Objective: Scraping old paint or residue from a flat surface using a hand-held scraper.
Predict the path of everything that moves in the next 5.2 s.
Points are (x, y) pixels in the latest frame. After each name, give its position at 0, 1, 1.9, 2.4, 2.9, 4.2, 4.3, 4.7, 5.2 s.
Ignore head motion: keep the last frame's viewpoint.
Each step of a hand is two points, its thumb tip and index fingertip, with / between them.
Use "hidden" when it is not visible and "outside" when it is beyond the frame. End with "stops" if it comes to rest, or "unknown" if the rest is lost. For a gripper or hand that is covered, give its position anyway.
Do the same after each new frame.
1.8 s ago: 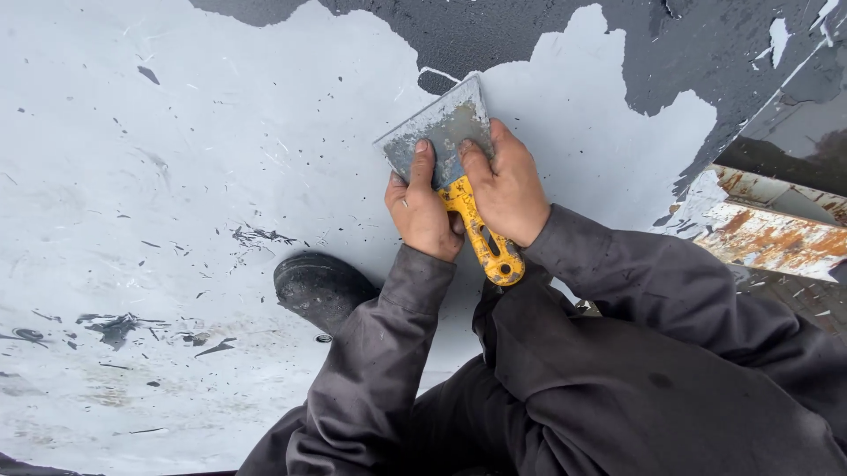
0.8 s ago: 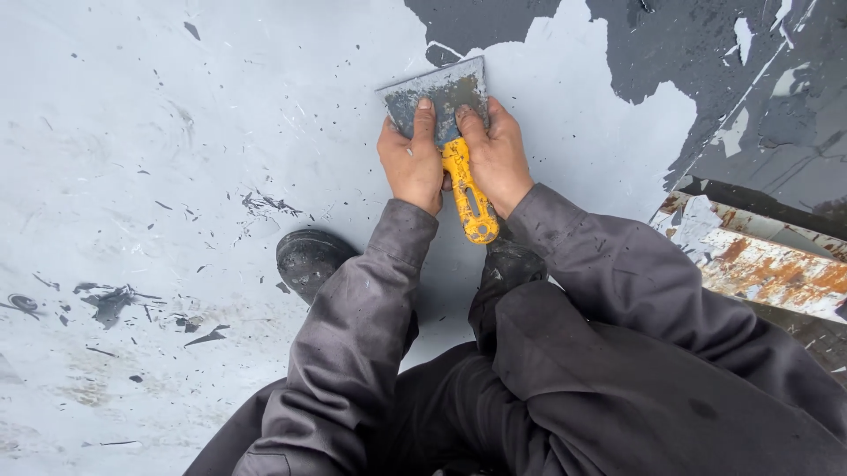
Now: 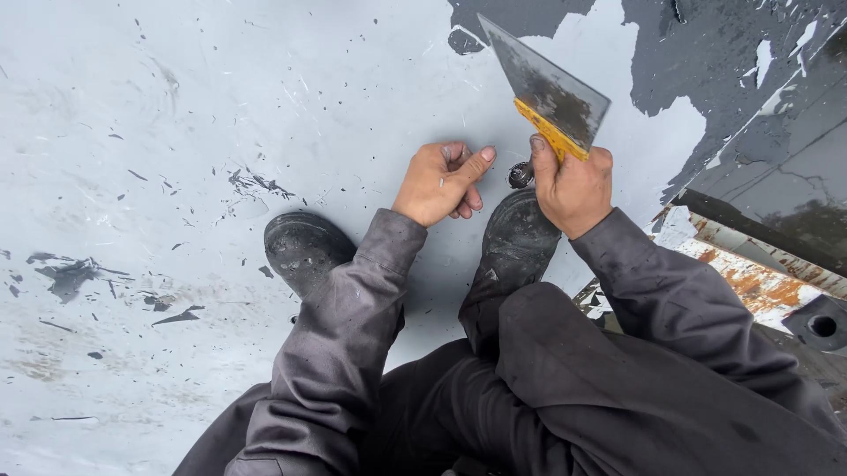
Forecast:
wide metal scraper with yellow handle: (549, 112) (519, 123) (486, 95) (473, 133) (485, 126) (561, 72) (537, 106) (473, 136) (493, 109)
left hand: (484, 146)/(469, 178) (494, 146)/(485, 186) (476, 51)/(483, 59) (455, 85)/(461, 98) (458, 76)/(462, 90) outside/(547, 19) (532, 43)/(530, 62) (454, 78)/(459, 88) (448, 71)/(454, 86)
right hand: (525, 140)/(534, 146) (527, 152)/(540, 168) (519, 90)/(483, 115) (500, 113)/(488, 114) (506, 97)/(497, 94) (590, 53)/(568, 66) (569, 90)/(551, 93) (503, 108)/(494, 102) (510, 78)/(499, 72)

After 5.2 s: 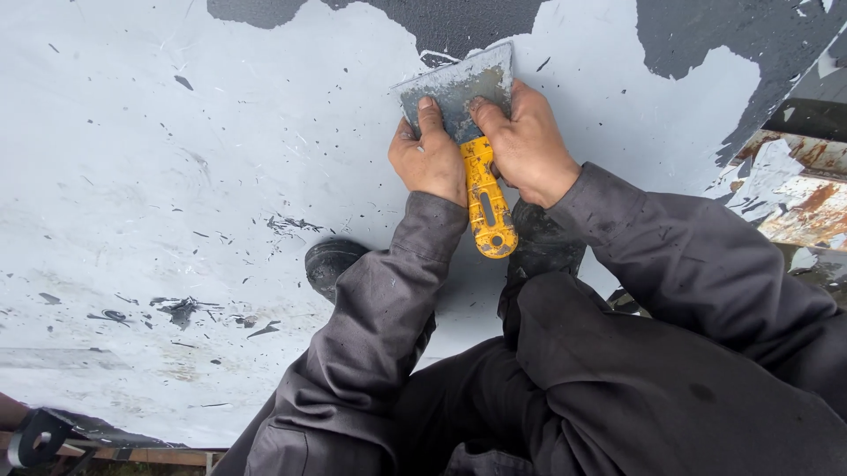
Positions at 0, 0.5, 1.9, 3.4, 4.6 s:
wide metal scraper with yellow handle: (471, 135) (461, 153) (418, 144) (483, 169) (661, 97)
left hand: (420, 107)/(434, 113) (418, 109)/(429, 105) (417, 81)/(403, 99) (448, 125)/(465, 121) (657, 55)/(643, 55)
right hand: (476, 108)/(467, 100) (472, 124)/(465, 113) (443, 134)/(433, 158) (504, 163)/(506, 161) (694, 93)/(684, 84)

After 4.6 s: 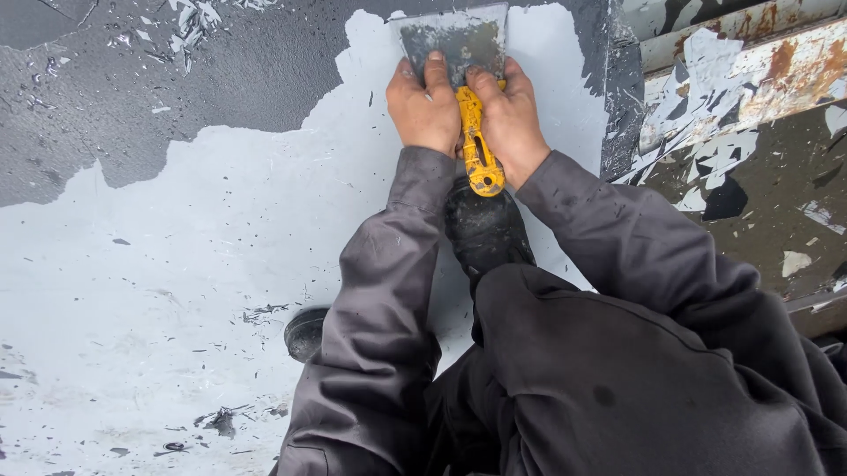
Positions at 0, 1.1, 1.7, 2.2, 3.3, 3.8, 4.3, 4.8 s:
wide metal scraper with yellow handle: (464, 85) (433, 144) (464, 81) (412, 189) (379, 34) (373, 145) (365, 128) (361, 3)
left hand: (436, 58)/(433, 61) (411, 130)/(425, 132) (437, 63)/(454, 74) (387, 178)/(405, 185) (297, 145)/(327, 141) (320, 153)/(347, 160) (320, 132)/(340, 132) (272, 179)/(305, 165)
right hand: (480, 71)/(478, 65) (446, 122)/(433, 122) (473, 59)/(463, 52) (407, 180)/(408, 165) (366, 8)/(380, 10) (361, 139)/(380, 102) (347, 123)/(347, 97) outside

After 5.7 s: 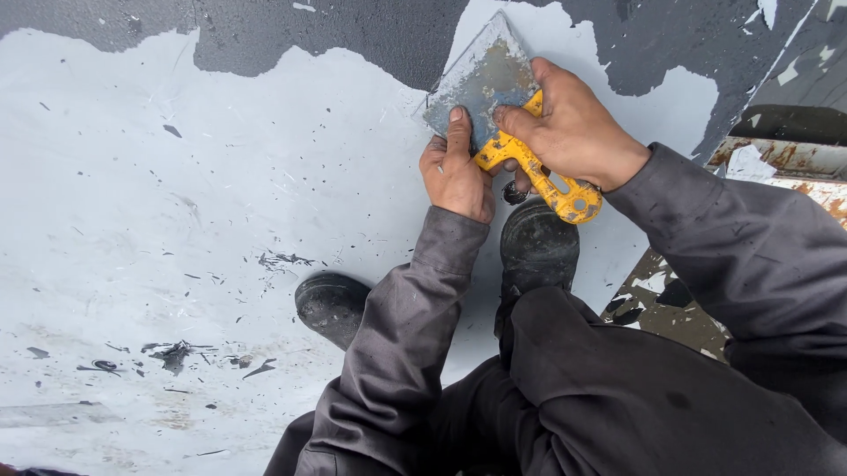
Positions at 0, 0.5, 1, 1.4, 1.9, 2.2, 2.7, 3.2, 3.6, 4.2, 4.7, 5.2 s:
wide metal scraper with yellow handle: (500, 122) (507, 108) outside (522, 128) (466, 112) (438, 170) (427, 70) (467, 179) (431, 163) (551, 187) (570, 119) outside
left hand: (457, 117)/(473, 128) (454, 104)/(481, 107) (361, 51)/(398, 46) (464, 132)/(483, 135) (434, 121)/(452, 131) (389, 139)/(409, 146) (383, 36)/(398, 45) (433, 145)/(442, 144) (410, 116)/(420, 129) (537, 139)/(513, 130) (557, 79)/(548, 87) outside
right hand: (502, 114)/(506, 90) (500, 104)/(498, 77) outside (519, 122)/(532, 93) (467, 99)/(486, 76) (437, 168)/(438, 141) (434, 56)/(442, 37) (465, 167)/(465, 156) (434, 150)/(432, 149) (569, 186)/(559, 183) (600, 118)/(578, 118) outside

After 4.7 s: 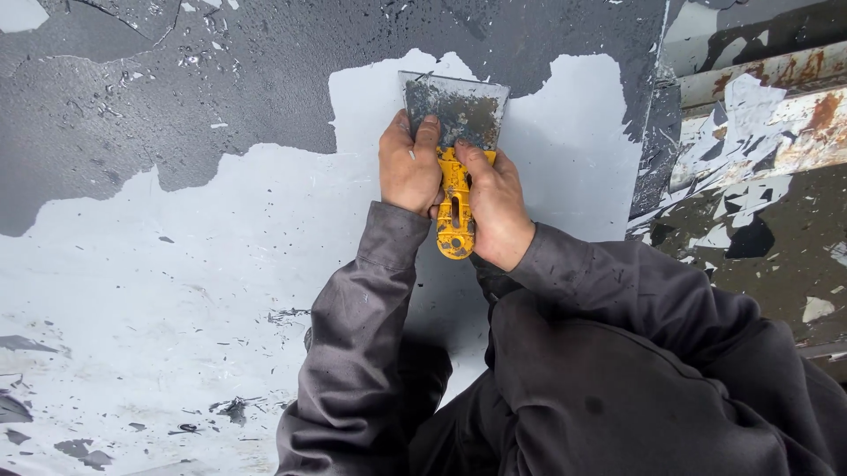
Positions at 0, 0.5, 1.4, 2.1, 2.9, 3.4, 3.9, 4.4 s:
wide metal scraper with yellow handle: (454, 148) outside outside (648, 48) (580, 169) (604, 195) (631, 222) (625, 183)
left hand: (430, 120)/(435, 124) outside (464, 182)/(474, 188) (484, 165)/(500, 174) (531, 134)/(518, 137) (573, 156)/(565, 154) (617, 181)/(604, 176) (620, 139)/(611, 140)
right hand: (468, 145)/(459, 146) outside outside (663, 50)/(625, 60) (588, 182)/(563, 197) (630, 201)/(620, 191) (664, 221)/(661, 201) (653, 172)/(641, 170)

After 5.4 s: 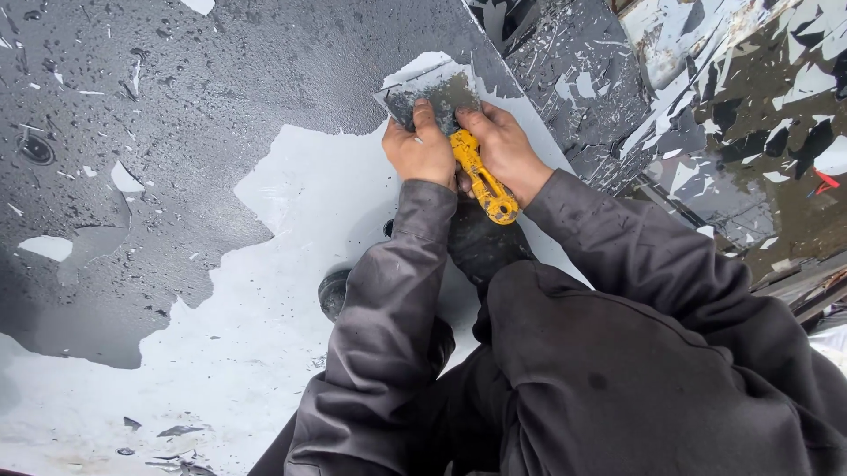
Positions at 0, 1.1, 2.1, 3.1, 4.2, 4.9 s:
wide metal scraper with yellow handle: (454, 132) (510, 80) (474, 163) (519, 116) (468, 148) (466, 153)
left hand: (423, 99)/(426, 99) (480, 47)/(476, 66) (449, 135)/(457, 135) (499, 69)/(497, 79) (440, 109)/(443, 106) (442, 116)/(448, 117)
right hand: (464, 114)/(452, 117) (520, 62)/(506, 74) (486, 134)/(471, 137) (536, 90)/(521, 98) (481, 119)/(469, 122) (483, 119)/(472, 123)

